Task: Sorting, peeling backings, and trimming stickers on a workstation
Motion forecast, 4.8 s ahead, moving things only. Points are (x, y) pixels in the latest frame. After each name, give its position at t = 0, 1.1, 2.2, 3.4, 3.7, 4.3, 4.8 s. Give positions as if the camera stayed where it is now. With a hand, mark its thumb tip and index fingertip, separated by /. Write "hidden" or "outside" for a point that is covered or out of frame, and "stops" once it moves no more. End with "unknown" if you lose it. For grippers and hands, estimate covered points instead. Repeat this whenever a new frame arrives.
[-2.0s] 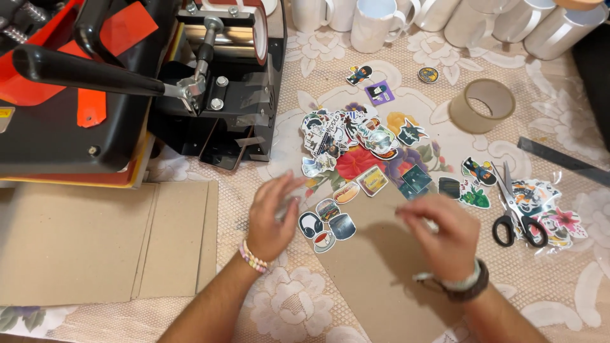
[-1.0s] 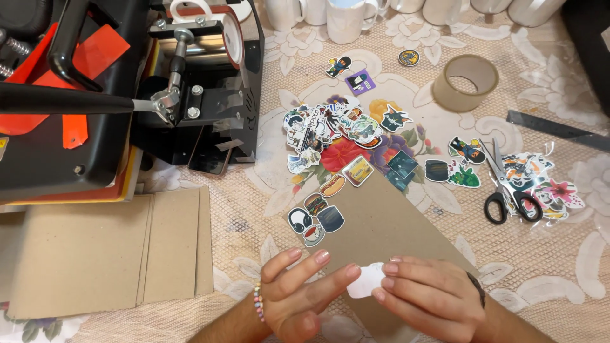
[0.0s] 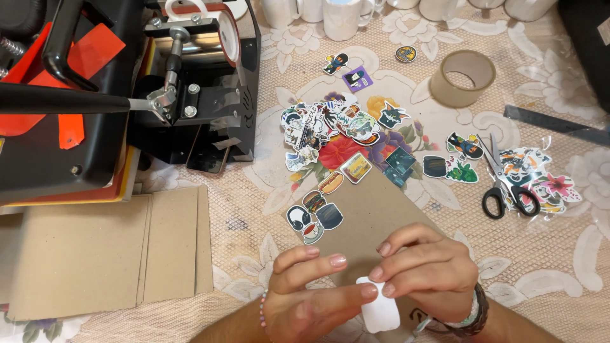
pale cup sticker: (378, 305) (367, 302) (341, 199) stops
left hand: (365, 293)/(313, 305) (352, 304)/(325, 306) (324, 223)/(315, 183) (324, 225)/(325, 190) (326, 227)/(325, 190) (287, 200)/(294, 190) (289, 201)/(291, 193)
right hand: (399, 284)/(385, 291) (383, 302)/(371, 290) (340, 193)/(336, 169) (341, 200)/(340, 162) (335, 198)/(342, 172) (484, 205)/(488, 190) (500, 203)/(504, 177)

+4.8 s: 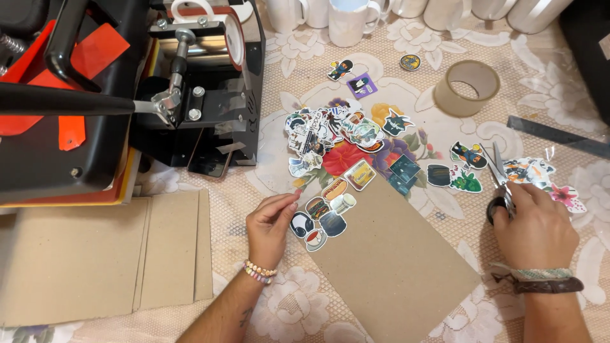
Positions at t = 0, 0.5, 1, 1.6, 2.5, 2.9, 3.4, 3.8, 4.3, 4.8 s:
dark rounded sticker: (438, 175) (438, 175) (440, 172) (398, 226) (407, 321) (406, 322) (391, 323) (388, 215) (337, 251) (331, 255)
left hand: (296, 204)/(297, 197) (298, 203)/(299, 196) (293, 200)/(294, 188) (301, 209)/(302, 192) (399, 309)/(416, 316) (398, 306)/(413, 318) (382, 315)/(362, 254) (337, 264)/(339, 240) (314, 307)/(320, 266) (314, 309)/(320, 269)
right hand: (506, 211)/(511, 185) (505, 207)/(507, 187) (438, 185)/(442, 159) (418, 229)/(406, 229) (439, 311)/(426, 310) (430, 313)/(426, 312) (422, 326)/(400, 323) (398, 220)/(399, 215) (339, 246)/(337, 217) (334, 252)/(329, 218)

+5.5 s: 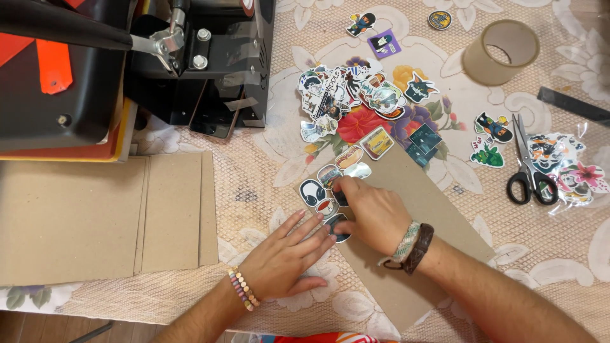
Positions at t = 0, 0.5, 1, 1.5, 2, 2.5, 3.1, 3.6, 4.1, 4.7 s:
strip of clear tape: hidden hidden hidden hidden hidden (253, 137) (450, 181) (481, 185) (521, 190) (513, 221)
left hand: (327, 285)/(333, 238) (342, 284)/(333, 240) (363, 271)/(362, 228) (389, 228)/(384, 167) (244, 136)/(234, 118) (253, 141)/(253, 140) (440, 182)/(428, 182) (540, 162)/(529, 157) (535, 175)/(531, 172) (520, 202)/(520, 209)
right hand: (337, 231)/(340, 192) (342, 217)/(353, 206) (419, 182)/(432, 169) (416, 182)/(426, 172) (415, 181)/(422, 174) (416, 181)/(422, 174) (454, 171)/(462, 148) (522, 198)/(593, 179) (562, 224)/(551, 204) (514, 209)/(560, 247)

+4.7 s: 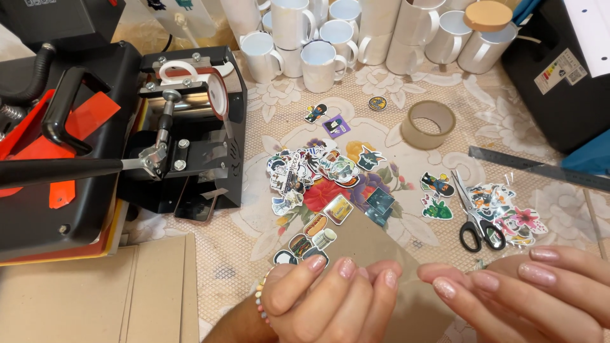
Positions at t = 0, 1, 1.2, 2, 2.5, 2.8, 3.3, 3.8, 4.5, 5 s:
strip of clear tape: (408, 278) (403, 248) (397, 283) (404, 291) (402, 294) (394, 283) (392, 281) (393, 282) (400, 292) (400, 284)
left hand: (393, 266)/(390, 272) (358, 288)/(374, 315) (371, 331)/(395, 329) (377, 325)/(386, 306) (373, 339)/(387, 312) (368, 327)/(381, 303) (370, 306)/(375, 294) (374, 283)/(360, 223) (376, 291)/(369, 252) (375, 303)/(369, 252)
right hand: (427, 264)/(452, 296) (443, 258)/(436, 262) (429, 284)/(425, 290) (422, 301)/(424, 283) (424, 284)/(414, 279) (417, 287)/(408, 272) (411, 279)/(411, 277) (411, 294)/(416, 289) (422, 311)/(426, 301) (430, 294)/(427, 290)

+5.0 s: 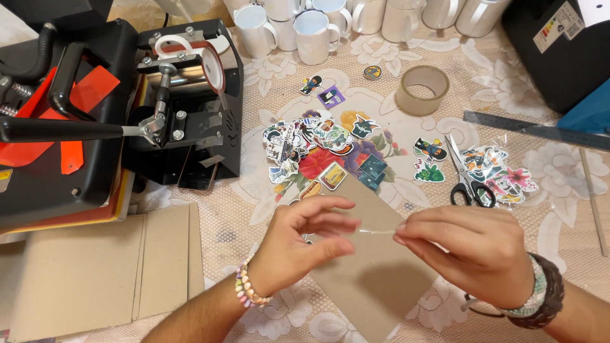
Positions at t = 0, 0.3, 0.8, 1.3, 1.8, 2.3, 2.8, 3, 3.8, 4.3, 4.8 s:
black-handled scissors: (465, 178) (465, 178) (465, 178) (465, 178) (465, 178) (449, 176) (437, 184) (367, 231) (327, 245) (337, 239) (334, 234)
strip of clear tape: (376, 232) (378, 229) (376, 224) (377, 225) (336, 201) (301, 192) (288, 193) (313, 200) (337, 222) (327, 226) (332, 206)
left hand: (354, 251)/(351, 207) (375, 238)/(375, 226) (359, 221)/(360, 219) (362, 227)/(367, 224) (309, 200)/(327, 202) (287, 200)/(288, 192) (273, 199)/(276, 193) (295, 207)/(295, 201) (325, 228)/(322, 224) (317, 232)/(317, 226) (328, 220)/(324, 208)
right hand: (404, 239)/(400, 236) (393, 238)/(397, 233) (423, 222)/(420, 182) (390, 230)/(389, 225) (471, 188)/(482, 176) (464, 197)/(472, 177) (455, 196)/(474, 166) (388, 250)/(402, 232) (328, 275)/(342, 264) (339, 258)/(354, 261) (350, 244)/(355, 246)

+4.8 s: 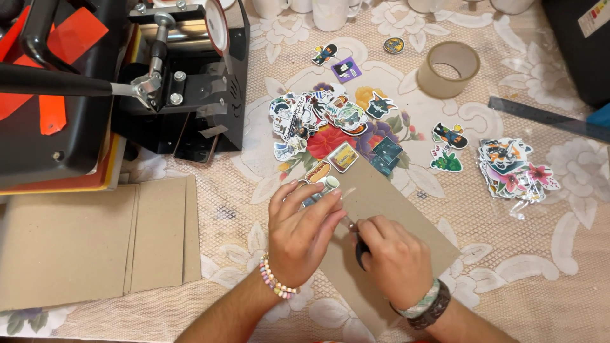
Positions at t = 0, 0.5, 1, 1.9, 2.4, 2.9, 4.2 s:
black-handled scissors: (353, 226) (446, 169) stops
green ghost sticker: hidden hidden (344, 115) (374, 101) (387, 131) hidden (385, 147)
teardrop-shaped sticker: hidden hidden hidden (369, 111) (369, 111) (370, 109) (335, 261)
left hand: (340, 208)/(338, 195) (264, 164)/(257, 146) (263, 166)/(257, 147) (264, 166)/(258, 146) (263, 166)/(258, 145) (262, 166)/(256, 146) (300, 331)/(308, 294)
right hand: (357, 233)/(363, 235) (453, 204)/(460, 179) (350, 125)/(359, 108) (383, 106)/(387, 92) (392, 130)/(397, 111) (364, 115)/(370, 106) (380, 257)/(356, 260)

